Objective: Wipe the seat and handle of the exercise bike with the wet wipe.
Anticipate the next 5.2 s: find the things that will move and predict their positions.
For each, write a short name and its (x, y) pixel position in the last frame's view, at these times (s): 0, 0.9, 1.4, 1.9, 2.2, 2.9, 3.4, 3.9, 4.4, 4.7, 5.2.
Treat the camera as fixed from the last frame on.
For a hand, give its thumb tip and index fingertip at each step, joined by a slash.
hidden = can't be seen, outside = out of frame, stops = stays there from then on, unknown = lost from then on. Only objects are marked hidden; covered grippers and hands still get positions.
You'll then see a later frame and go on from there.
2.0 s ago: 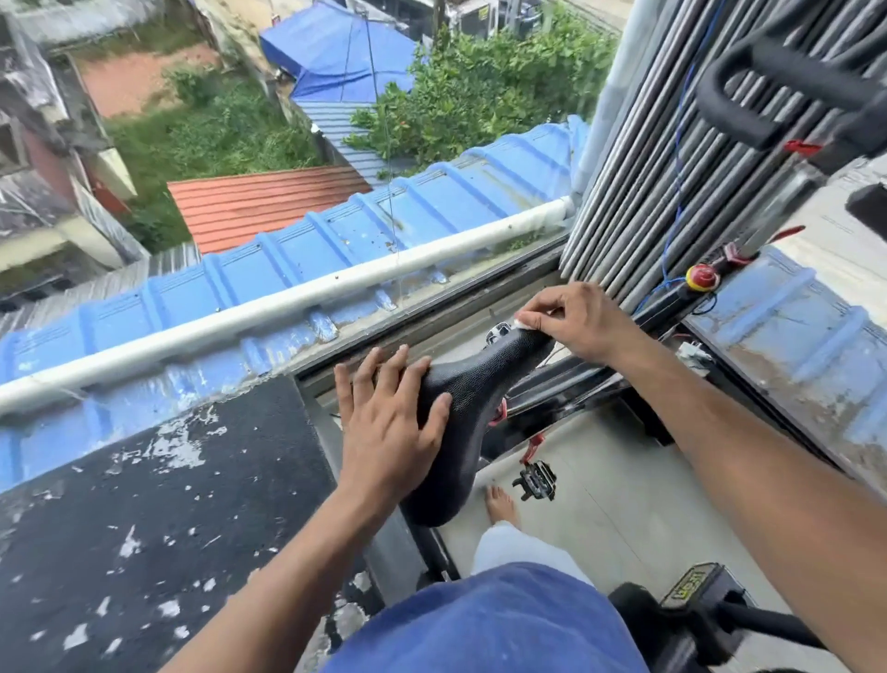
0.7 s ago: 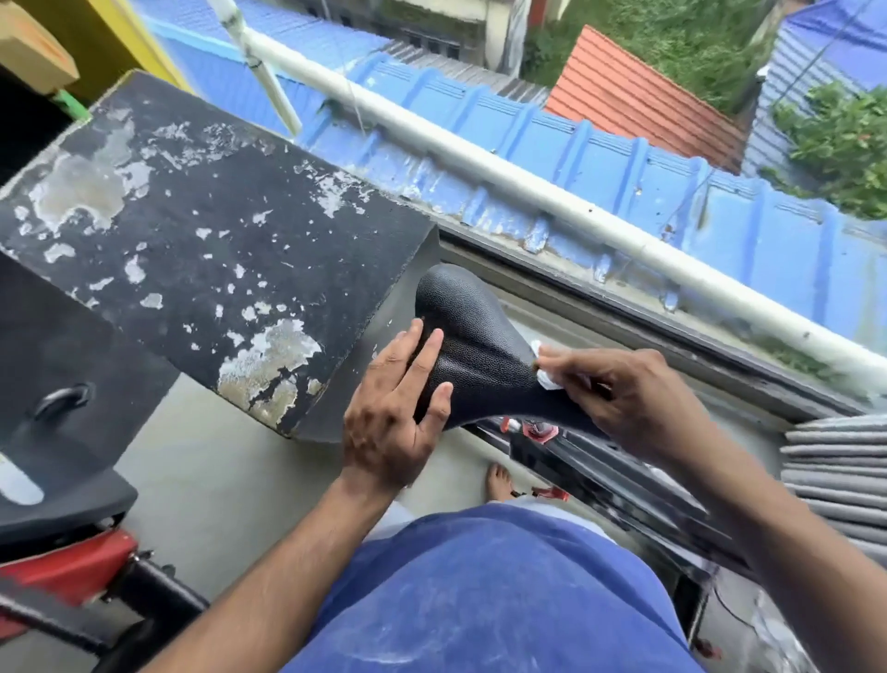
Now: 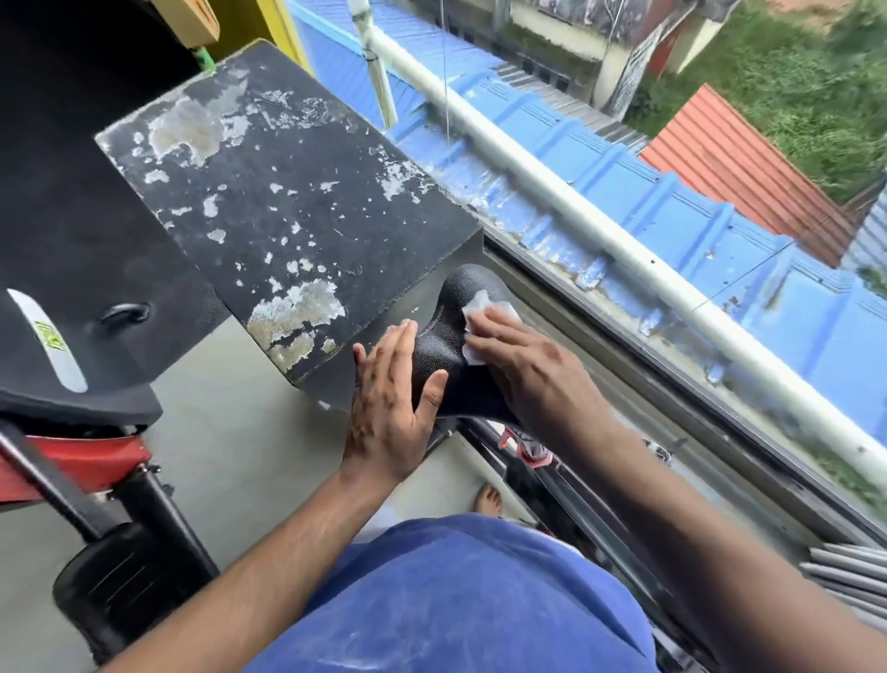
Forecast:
white wet wipe: (485, 319) (520, 352) (465, 269) (423, 360) (495, 372) (561, 436) outside outside outside outside outside
left hand: (435, 364)/(407, 323) (431, 366)/(403, 322) (385, 355)/(381, 312) (481, 289)/(511, 265) (511, 309)/(526, 312) (615, 406)/(656, 396) outside unknown
right hand: (484, 359)/(469, 342) (531, 375)/(515, 339) (466, 299)/(450, 295) (426, 407)/(401, 362) (488, 419)/(487, 364) (557, 460)/(581, 435) outside outside outside outside outside

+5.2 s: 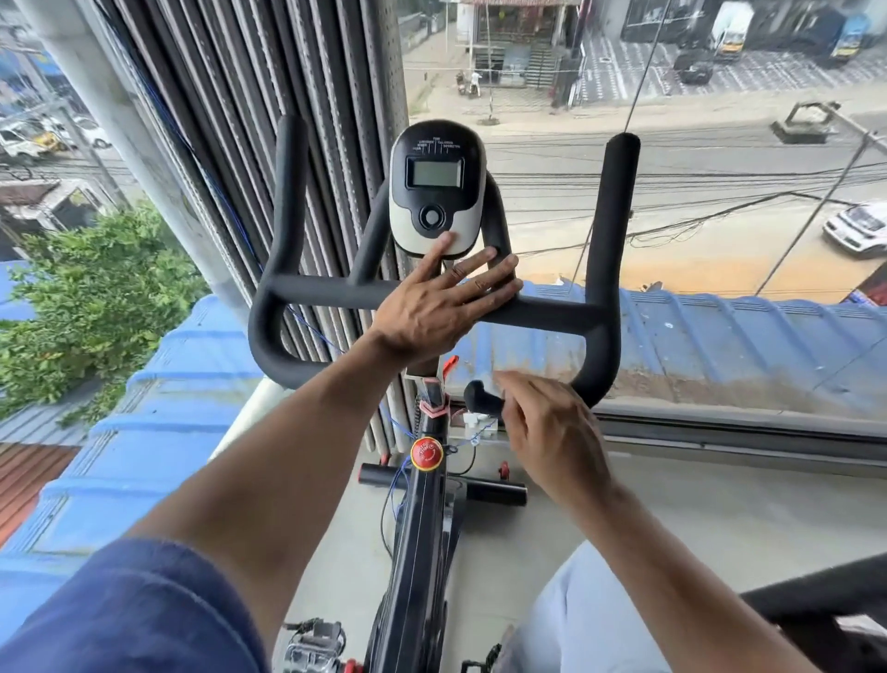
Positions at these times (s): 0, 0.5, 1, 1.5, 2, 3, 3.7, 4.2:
white wet wipe: (502, 390) (528, 396) (596, 364) (582, 356) (604, 338) hidden (509, 423) (504, 427)
left hand: (478, 309)/(514, 272) (509, 314)/(521, 286) (508, 317)/(517, 288) (515, 309)/(519, 289) (515, 312)/(519, 290) (508, 325)/(519, 288) stops
right hand: (518, 398)/(502, 378) (548, 407)/(531, 383) (569, 396)/(550, 382) (594, 388)/(570, 370) (602, 379)/(594, 342) (630, 364)/(577, 373) (533, 415)/(514, 378) (540, 417)/(508, 380)

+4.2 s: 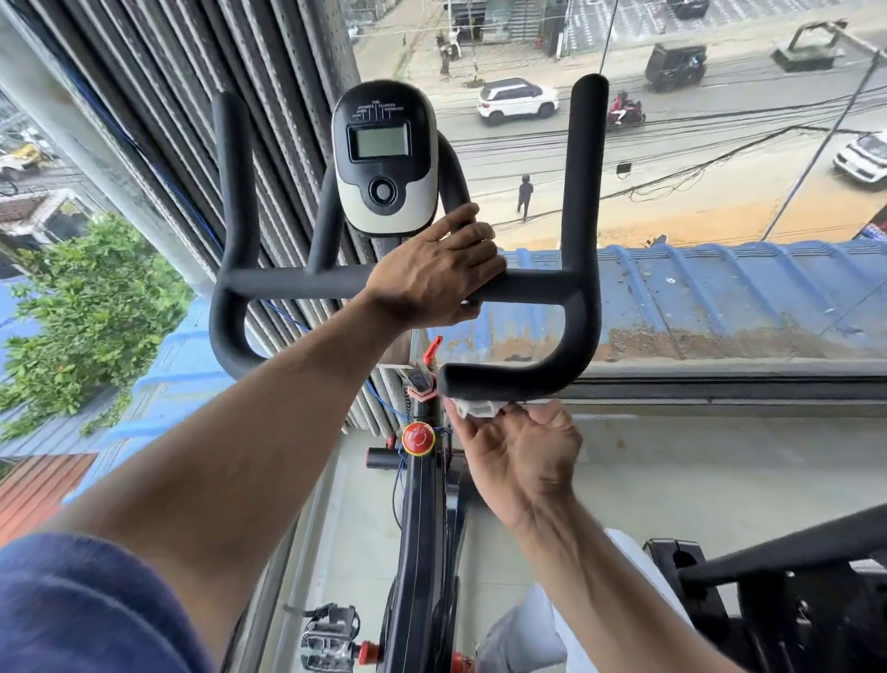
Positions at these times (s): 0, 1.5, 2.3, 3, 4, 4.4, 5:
white wet wipe: (481, 408) (580, 262) (583, 199) (588, 213) (567, 160) (564, 136) (555, 267)
left hand: (478, 298)/(489, 253) (499, 304)/(487, 271) (522, 296)/(500, 271) (526, 294)/(512, 270) (525, 239)/(484, 184) (527, 239)/(487, 185) (496, 235)/(446, 176)
right hand: (516, 395)/(484, 358) (589, 279)/(576, 262) (601, 194)/(586, 190) (603, 202)/(586, 206) (589, 147)/(580, 149) (562, 113)/(556, 129) (566, 244)/(558, 261)

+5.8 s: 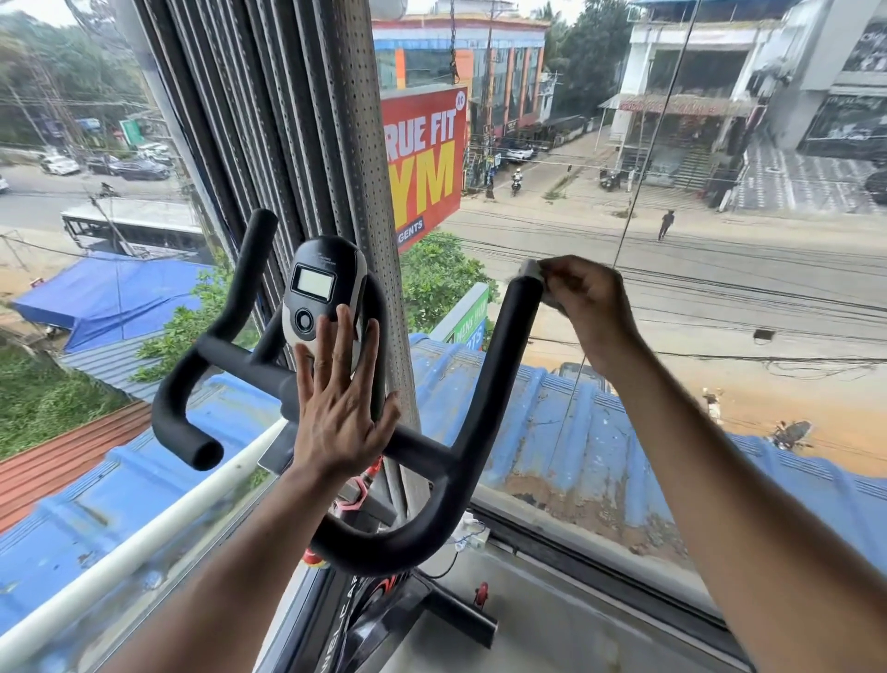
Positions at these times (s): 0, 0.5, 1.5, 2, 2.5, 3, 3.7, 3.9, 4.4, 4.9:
white wet wipe: (532, 271) (489, 340) (485, 351) (484, 482) (494, 320) (466, 417) (464, 446) (419, 463) (370, 439) (368, 436)
left hand: (396, 388)/(367, 323) (397, 389)/(369, 324) (395, 390)/(369, 323) (394, 389)/(368, 323) (394, 391)/(367, 323) (397, 396)/(369, 325) (390, 390)/(358, 317) (389, 381)/(362, 303) (353, 355)/(348, 300) (336, 355)/(339, 299)
right hand: (543, 277)/(531, 269) (510, 331)/(495, 313) (515, 349)/(528, 343) (480, 475)/(493, 466) (504, 325)/(499, 314) (471, 416)/(465, 413) (474, 446)/(462, 449) (431, 463)/(420, 460) (384, 442)/(371, 434) (384, 451)/(368, 447)

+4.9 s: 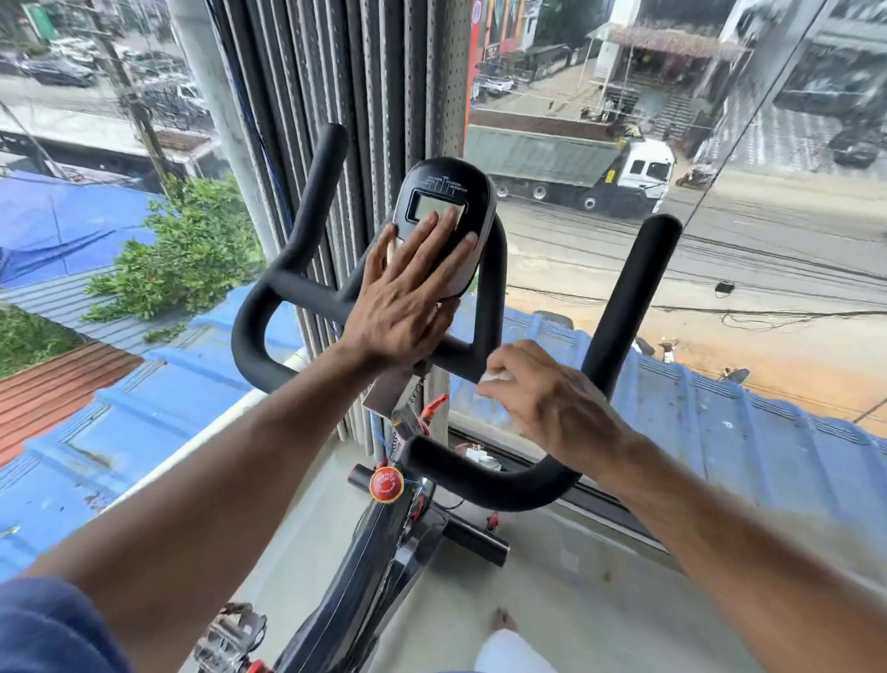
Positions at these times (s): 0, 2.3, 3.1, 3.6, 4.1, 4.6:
white wet wipe: (493, 376) (496, 392) (609, 431) (597, 378) (636, 296) (488, 277)
left hand: (452, 292)/(460, 231) (457, 284)/(426, 219) (458, 275)/(417, 222) (458, 277)/(414, 225) (459, 277)/(420, 225) (446, 272)/(422, 222)
right hand: (513, 391)/(493, 387) (519, 388)/(498, 385) (608, 427)/(608, 420) (599, 374)/(600, 365) (638, 294)/(635, 291) (501, 288)/(491, 280)

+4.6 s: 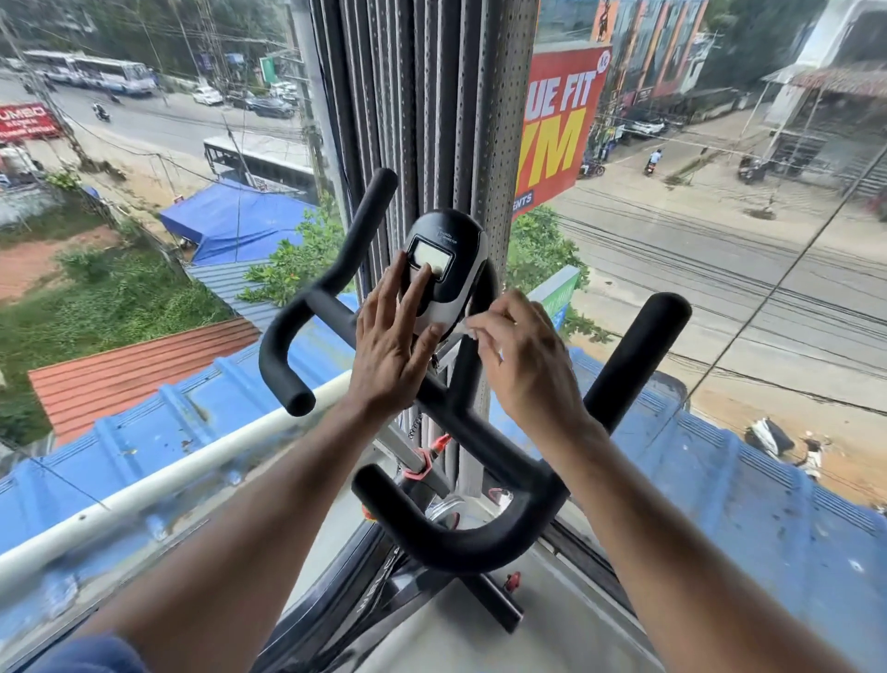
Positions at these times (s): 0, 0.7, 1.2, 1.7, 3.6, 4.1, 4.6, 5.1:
white wet wipe: (468, 330) (482, 285) (459, 349) (468, 398) (439, 374) (506, 430) (594, 502) (419, 393)
left hand: (432, 319)/(421, 268) (422, 319)/(420, 268) (428, 322)/(420, 270) (427, 320)/(418, 271) (418, 327)/(393, 249) (416, 328)/(394, 256) (406, 341)/(394, 273) (355, 348)/(354, 287)
right hand: (480, 344)/(470, 334) (495, 291)/(487, 290) (479, 346)/(473, 343) (485, 407)/(481, 402) (444, 395)/(436, 387) (516, 473)/(519, 469) (604, 500)/(604, 497) (440, 398)/(427, 386)

